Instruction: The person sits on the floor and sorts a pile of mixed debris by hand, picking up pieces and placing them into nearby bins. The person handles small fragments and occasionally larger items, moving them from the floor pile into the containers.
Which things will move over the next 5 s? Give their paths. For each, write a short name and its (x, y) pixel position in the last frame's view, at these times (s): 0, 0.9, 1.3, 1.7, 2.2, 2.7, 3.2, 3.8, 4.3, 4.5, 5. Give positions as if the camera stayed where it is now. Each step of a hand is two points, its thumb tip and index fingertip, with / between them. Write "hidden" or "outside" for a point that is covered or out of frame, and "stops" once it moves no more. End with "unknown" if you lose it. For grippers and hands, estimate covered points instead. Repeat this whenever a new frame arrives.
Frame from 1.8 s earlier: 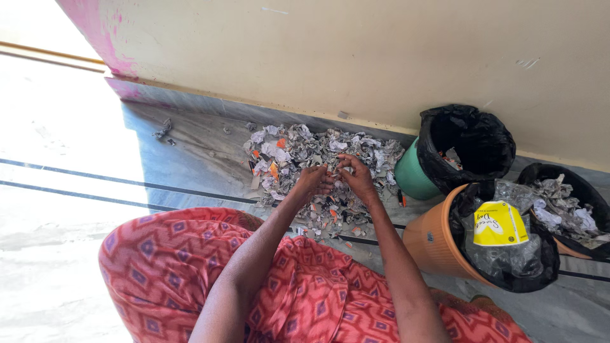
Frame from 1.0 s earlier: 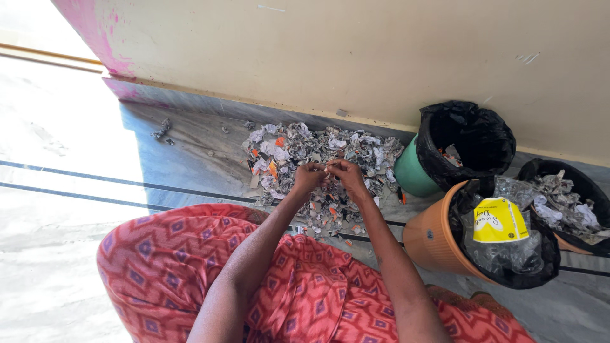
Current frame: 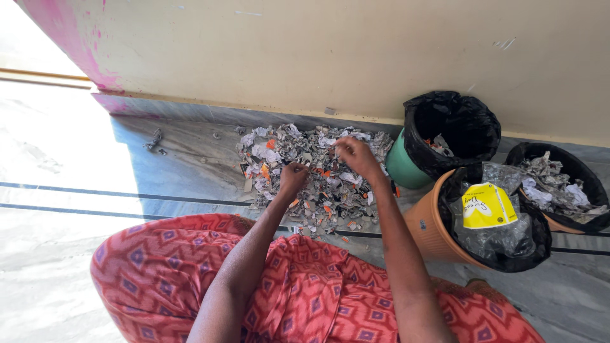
bright orange cardboard scrap: (327, 173) (325, 170) (314, 170) (313, 170) (312, 172) (311, 165) (315, 163) (436, 131) hidden hidden hidden
left hand: (306, 170)/(307, 170) (306, 168)/(306, 166) (309, 171)/(310, 169) (307, 170)/(307, 168) (306, 172)/(307, 171) (310, 167)/(311, 167) (314, 168)/(314, 166) (313, 181)/(314, 181) (303, 207)/(309, 201) (305, 201)/(309, 198) (306, 179)/(311, 170)
right hand: (339, 150)/(336, 146) (329, 169)/(326, 174) (320, 173)/(320, 178) (325, 199)/(324, 194) (326, 169)/(322, 164) (321, 171)/(314, 163) (320, 164)/(317, 160) (430, 129)/(447, 120) (327, 207)/(323, 202) (326, 218)/(329, 210) (336, 180)/(337, 181)

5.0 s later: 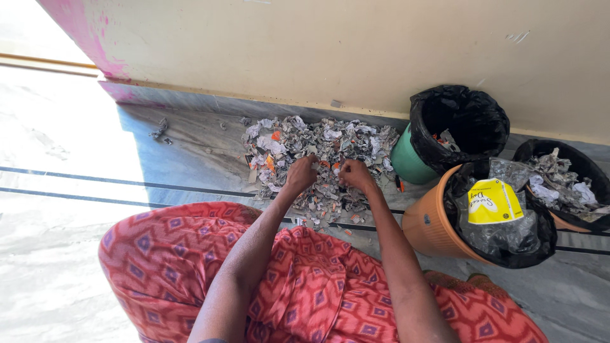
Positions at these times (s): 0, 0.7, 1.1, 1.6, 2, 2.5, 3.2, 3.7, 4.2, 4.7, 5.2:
grey and orange cardboard scrap: (335, 167) (340, 171) (338, 167) (340, 171) (336, 164) (320, 168) (322, 164) (450, 122) hidden hidden hidden
left hand: (311, 172)/(316, 162) (307, 168)/(311, 162) (309, 168)/(314, 164) (310, 167)/(314, 164) (315, 168)/(319, 165) (317, 172)/(322, 164) (321, 167)/(314, 149) (323, 164)/(319, 157) (317, 168)/(318, 160) stops
right hand: (342, 174)/(343, 174) (336, 176)/(342, 166) (347, 165)/(348, 162) (337, 176)/(342, 167) (341, 162)/(343, 162) (323, 164)/(322, 162) (326, 163)/(325, 158) (442, 122)/(463, 113) (378, 182)/(380, 175) (377, 180)/(388, 173) (368, 165)/(375, 164)

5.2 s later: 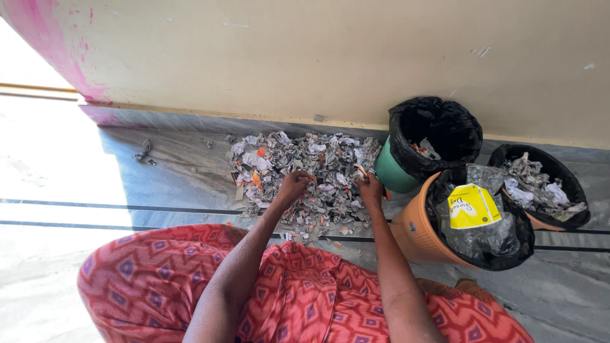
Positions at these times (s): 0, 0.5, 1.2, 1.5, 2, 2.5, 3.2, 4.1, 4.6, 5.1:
white and orange cardboard piece: (362, 171) (311, 168) (303, 168) (302, 168) (306, 168) (311, 167) (439, 136) hidden hidden hidden
beige cardboard scrap: hidden hidden hidden hidden hidden hidden hidden hidden (325, 174) (310, 175)
left hand: (306, 182)/(306, 176) (308, 176)/(306, 166) (299, 171)/(305, 172) (304, 169)/(307, 170) (306, 172)/(308, 172) (307, 170)/(311, 177) (305, 172)/(306, 174) (309, 180)/(310, 181) (312, 174)/(315, 179) (307, 175)/(307, 170)
right hand: (354, 177)/(361, 175) (318, 174)/(316, 168) (313, 173)/(306, 167) (312, 172)/(305, 167) (311, 174)/(308, 162) (311, 174)/(309, 166) (426, 129)/(454, 126) (354, 208)/(359, 202) (334, 174)/(333, 170) (321, 175)/(316, 165)

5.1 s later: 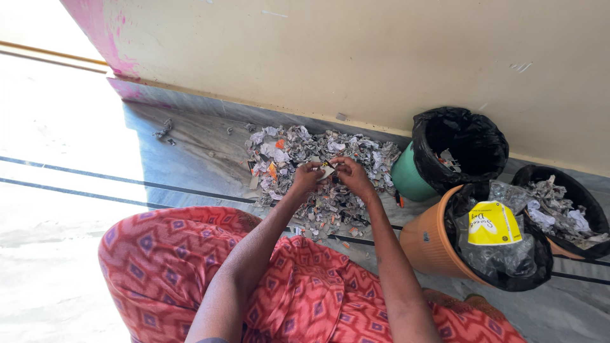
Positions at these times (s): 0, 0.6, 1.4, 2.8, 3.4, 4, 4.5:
beige cardboard scrap: (326, 171) (333, 165) (332, 168) (314, 170) (318, 168) (318, 164) (308, 162)
left hand: (323, 171)/(322, 166) (319, 167)/(319, 166) (326, 168)/(326, 168) (313, 171)/(314, 170) (318, 169)/(317, 169) (320, 164)/(320, 165) (302, 154)/(302, 155)
right hand: (338, 172)/(333, 162) (342, 164)/(344, 152) (339, 167)/(336, 158) (330, 180)/(331, 173) (331, 171)/(331, 167) (324, 169)/(324, 168) (308, 197)/(307, 194)

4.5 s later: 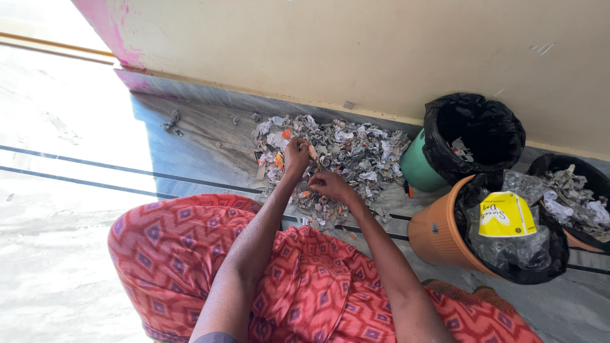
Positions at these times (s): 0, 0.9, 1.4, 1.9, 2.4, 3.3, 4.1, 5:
beige cardboard scrap: (313, 152) (316, 153) (321, 163) hidden hidden hidden (321, 157) (324, 156)
left hand: (306, 143)/(307, 144) (309, 146)/(310, 146) (317, 164)/(317, 168) (307, 211)/(310, 214) (316, 200)/(324, 197) (316, 160)/(323, 147) stops
right hand: (313, 187)/(312, 184) (302, 190)/(303, 188) (334, 230)/(334, 231) (340, 173)/(334, 167) (345, 206)/(345, 201) (345, 196)/(341, 185) (353, 172)/(351, 156) (360, 160)/(367, 151)

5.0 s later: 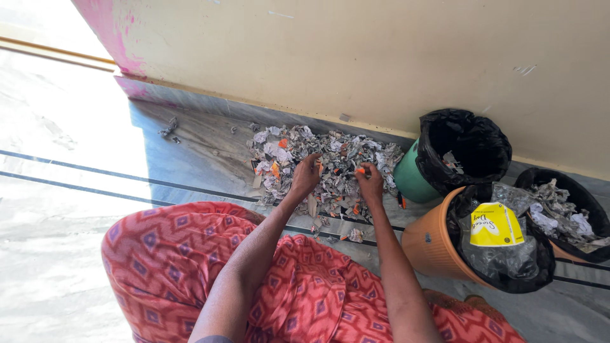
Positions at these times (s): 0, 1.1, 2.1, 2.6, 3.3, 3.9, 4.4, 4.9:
small orange scrap: (361, 171) (331, 161) hidden hidden hidden hidden hidden hidden
orange and black cardboard strip: hidden hidden hidden hidden (331, 171) (330, 167) (348, 171) (327, 171)
crumpled white paper: hidden hidden (353, 178) (354, 176) (357, 163) hidden hidden (356, 179)
left hand: (315, 167)/(319, 154) (324, 162)/(325, 158) (319, 173)/(321, 172) (308, 206)/(313, 199) (324, 176)/(321, 178) (323, 170)/(324, 171) (308, 167)/(310, 163) (303, 168)/(306, 165)
right hand: (356, 171)/(362, 163) (331, 163)/(332, 160) (444, 146)/(458, 138) (352, 182)/(350, 170) (360, 168)/(363, 155) (340, 167)/(339, 161) (353, 163)/(352, 155) (327, 180)/(323, 163)

